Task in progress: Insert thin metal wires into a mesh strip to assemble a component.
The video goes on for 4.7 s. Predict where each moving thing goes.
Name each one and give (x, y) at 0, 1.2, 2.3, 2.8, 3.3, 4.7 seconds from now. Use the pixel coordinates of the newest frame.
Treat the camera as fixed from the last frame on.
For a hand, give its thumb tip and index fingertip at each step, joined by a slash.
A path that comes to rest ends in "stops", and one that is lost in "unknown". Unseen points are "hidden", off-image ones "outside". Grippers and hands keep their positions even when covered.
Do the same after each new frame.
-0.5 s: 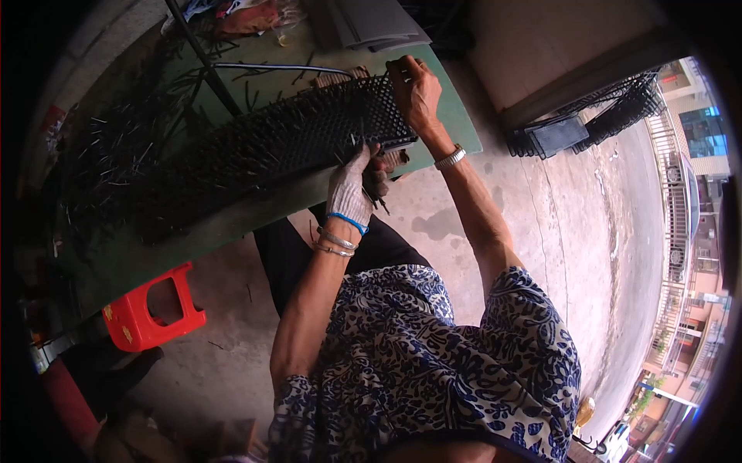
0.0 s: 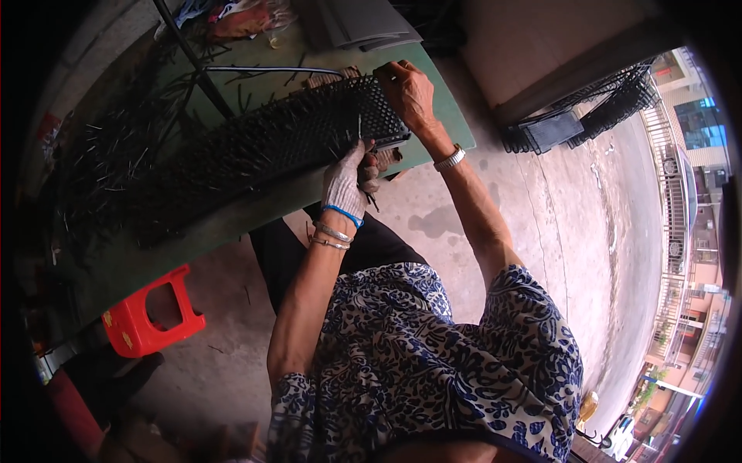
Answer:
thin black wire: hidden hidden hidden (376, 134) (396, 72) (400, 82)
left hand: (359, 139)/(370, 144) (366, 134)/(379, 140) (372, 142)/(382, 146) (372, 141)/(382, 147) (367, 144)/(380, 147) (369, 151)/(376, 153)
right hand: (378, 74)/(380, 71) (381, 74)/(382, 70) (395, 68)/(396, 67) (376, 126)/(372, 120) (409, 66)/(415, 64) (417, 75)/(415, 73)

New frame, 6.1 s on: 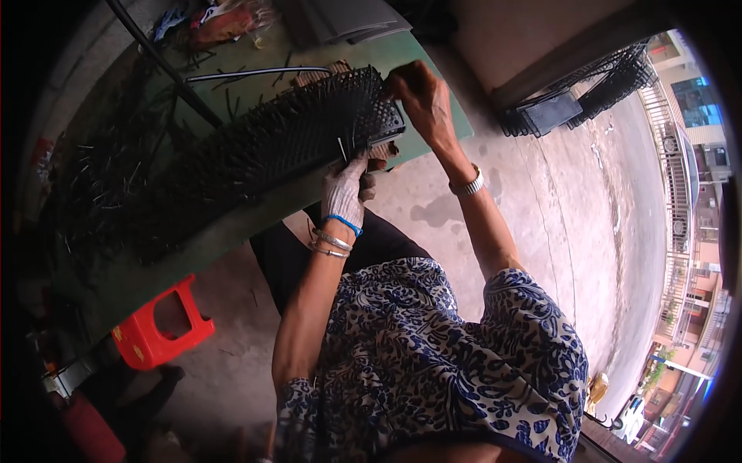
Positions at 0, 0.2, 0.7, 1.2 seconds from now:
thin black wire: (385, 90) (385, 64) (377, 71) (374, 68)
right hand: (394, 79)/(397, 81) (397, 59)/(402, 58) (380, 68)/(383, 66) (374, 65)/(378, 61)

